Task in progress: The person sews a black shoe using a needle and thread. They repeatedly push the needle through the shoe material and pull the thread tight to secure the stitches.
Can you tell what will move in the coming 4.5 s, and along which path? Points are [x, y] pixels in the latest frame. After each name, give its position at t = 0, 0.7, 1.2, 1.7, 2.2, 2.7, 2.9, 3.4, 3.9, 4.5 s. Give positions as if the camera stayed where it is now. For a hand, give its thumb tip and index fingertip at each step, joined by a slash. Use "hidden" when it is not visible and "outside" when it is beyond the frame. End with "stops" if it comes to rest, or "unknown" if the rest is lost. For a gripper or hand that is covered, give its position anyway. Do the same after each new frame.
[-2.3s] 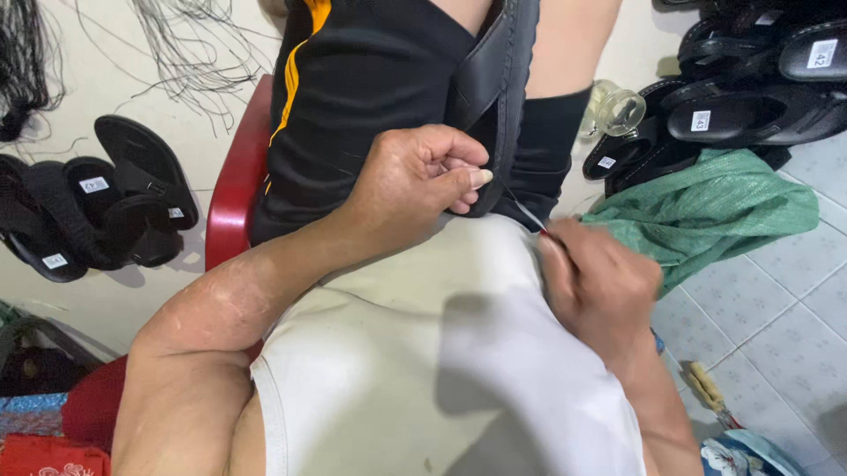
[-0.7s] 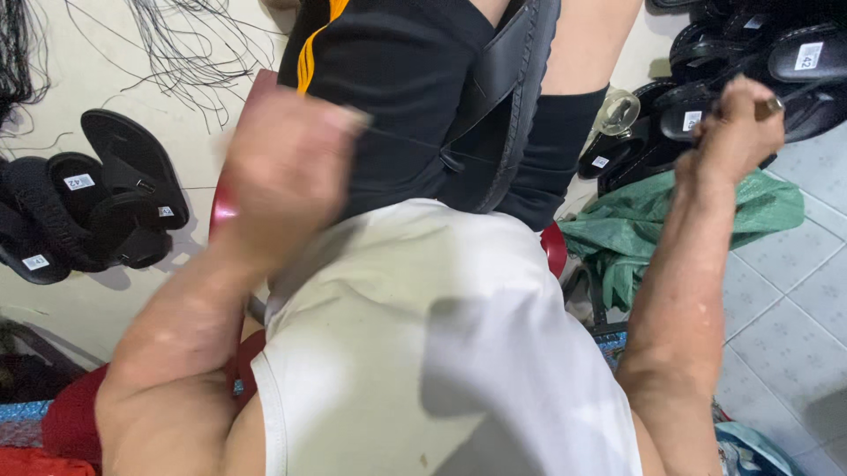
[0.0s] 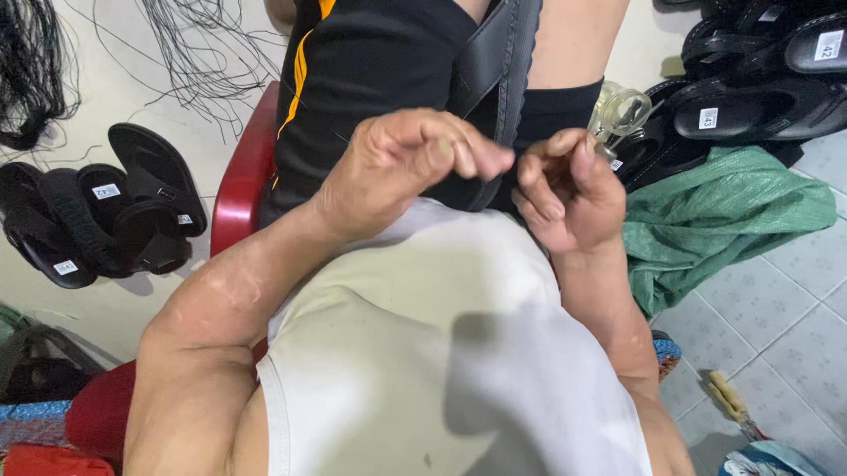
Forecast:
sewing awl: [609, 159] [573, 181] [530, 170] [545, 166] [517, 157] [529, 161] [527, 159] [535, 160] [541, 169] [569, 183]
black sewing thread: [513, 159] [431, 142] [460, 150] [460, 150] [463, 138] [466, 127] [472, 140] [491, 140] [499, 150] [497, 154]
left hand: [450, 153]/[468, 175] [302, 114]/[310, 126] [471, 187]/[461, 123] [498, 189]/[497, 121] [484, 184]/[485, 122] [456, 127]/[477, 119] [474, 143]/[476, 139] [477, 160]/[489, 155] [478, 165]/[490, 159] [477, 144]/[486, 158]
right hand: [581, 148]/[555, 148] [575, 186]/[564, 159] [527, 178]/[526, 169] [549, 159]/[543, 166] [511, 150]/[507, 152] [517, 161]/[525, 157] [519, 159]/[526, 157] [529, 166]/[534, 154] [534, 179]/[542, 167] [503, 199]/[515, 212]

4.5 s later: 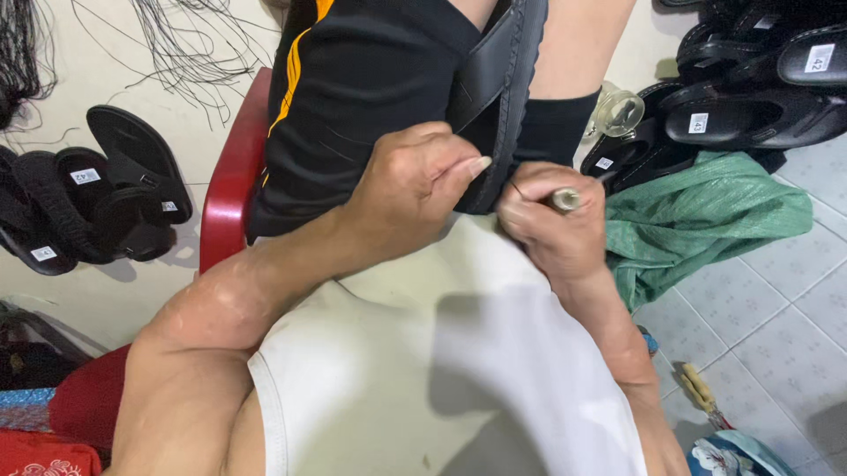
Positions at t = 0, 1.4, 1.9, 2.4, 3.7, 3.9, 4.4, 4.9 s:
black sandal: [499, 87] [499, 87] [499, 87] [499, 87] [520, 84] [523, 105] [519, 113] [528, 108]
sewing awl: [565, 200] [714, 151] [611, 147] [595, 204] [508, 208] [539, 214] stops
black sewing thread: [498, 172] [425, 141] [511, 161] [527, 171] hidden hidden hidden [481, 184]
left hand: [477, 159]/[485, 172] [355, 115]/[284, 23] [451, 150]/[467, 177] [514, 169]/[528, 161] [479, 149]/[500, 112] [481, 155]/[498, 127] [509, 170]/[536, 143] [514, 173]/[544, 136]
right hand: [500, 212]/[511, 224] [676, 126]/[677, 123] [578, 153]/[555, 163] [529, 181]/[538, 212] [490, 185]/[516, 160] [504, 207]/[542, 158] [531, 223]/[532, 210] [544, 216]/[534, 213]

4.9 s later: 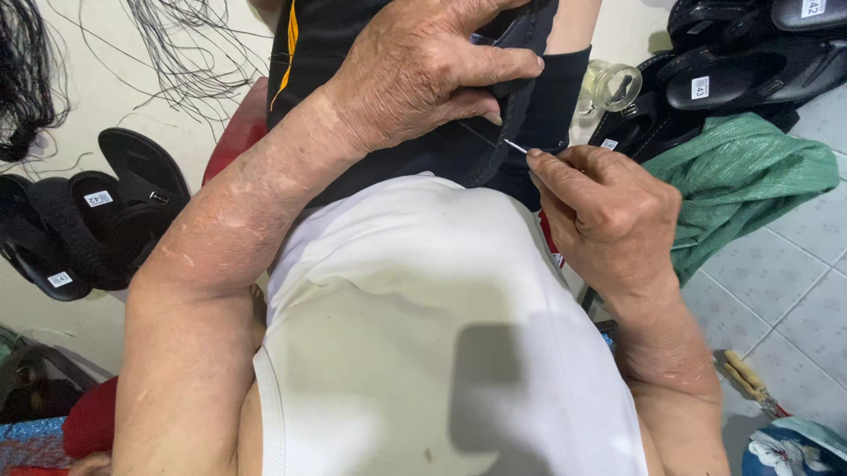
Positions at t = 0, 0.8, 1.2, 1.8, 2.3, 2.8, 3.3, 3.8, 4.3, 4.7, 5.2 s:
black sandal: [516, 53] [516, 28] stops
sewing awl: [537, 157] [532, 147] [531, 144] [528, 151] [564, 180] [611, 176] [544, 163] [741, 99] [598, 136] [609, 100] [603, 155]
black sewing thread: [476, 132] hidden hidden [482, 138] [480, 133] [498, 135] [482, 149] [413, 115] [468, 134] [484, 126] [453, 114]
left hand: [509, 119]/[534, 68] [490, 139]/[494, 108] [484, 140]/[488, 143] [472, 145]/[483, 138] [461, 129]/[474, 110] [472, 126]/[476, 135] [489, 153]/[489, 164] [284, 32]/[303, 58] [448, 136]/[438, 149] [453, 123]/[447, 143] [378, 110]/[372, 123]
right hand: [545, 160]/[535, 156] [521, 145]/[523, 140] [517, 144]/[522, 138] [523, 153]/[524, 144] [514, 172]/[533, 149] [556, 190]/[551, 192] [495, 149]/[495, 137] [696, 86]/[704, 80] [561, 130]/[531, 114] [564, 114]/[558, 137] [590, 171]/[572, 134]

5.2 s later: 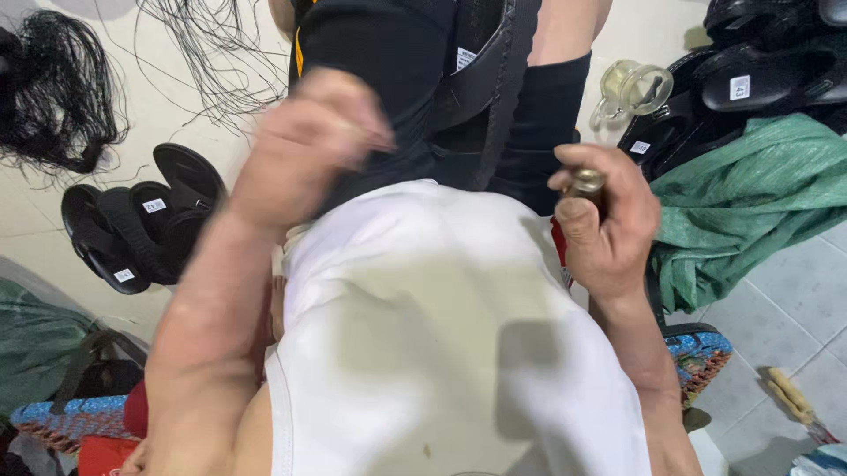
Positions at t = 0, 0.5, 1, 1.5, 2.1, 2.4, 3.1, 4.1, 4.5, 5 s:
sewing awl: [586, 182] [524, 167] [528, 156] [512, 156] [515, 152] [515, 150] [555, 190] [616, 138] [748, 95] [623, 136]
black sewing thread: [437, 145] [453, 149] [460, 145] [466, 141] [471, 142] [475, 149] [483, 156] [491, 143] [423, 129] [496, 144]
left hand: [366, 144]/[362, 154] [445, 170]/[426, 126] [491, 184]/[487, 118] [467, 133]/[458, 139] [468, 144]/[467, 133] [468, 153]/[460, 138] [462, 153]/[471, 145] [459, 143]/[464, 167] [237, 71]/[246, 95] [442, 185]/[451, 189]
right hand: [568, 201]/[560, 159] [530, 176]/[525, 165] [541, 157]/[522, 156] [508, 158]/[509, 150] [507, 154]/[511, 145] [507, 149]/[505, 142] [504, 179]/[519, 167] [540, 115]/[540, 115] [705, 80]/[712, 70] [584, 134]/[556, 133]

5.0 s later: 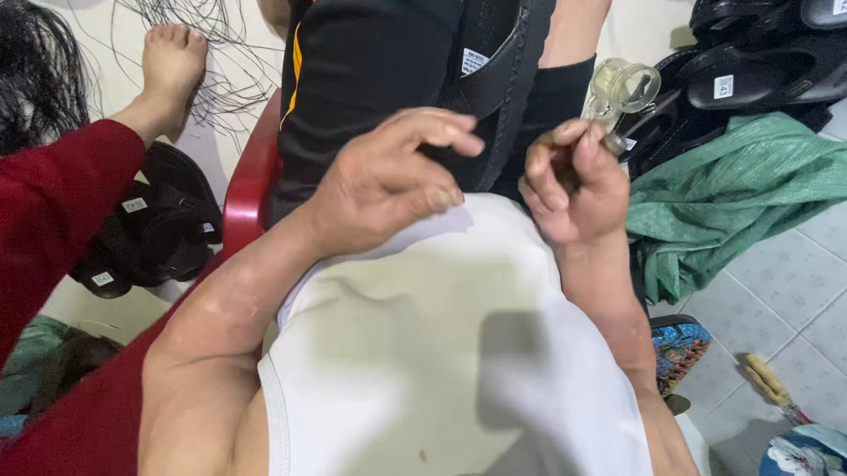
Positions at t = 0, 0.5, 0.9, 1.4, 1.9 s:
sewing awl: [622, 141] [605, 168] [545, 171] [533, 158] [511, 141]
black sewing thread: [496, 148] [514, 159] [410, 145] [436, 139] [469, 132]
left hand: [451, 192]/[458, 196] [489, 154]/[499, 160] [226, 114]/[215, 128] [489, 172]/[480, 124] [482, 176]/[480, 114]
right hand: [583, 139]/[556, 138] [540, 165]/[547, 193] [549, 179]/[551, 156] [552, 163]/[530, 155] [507, 132]/[497, 142]

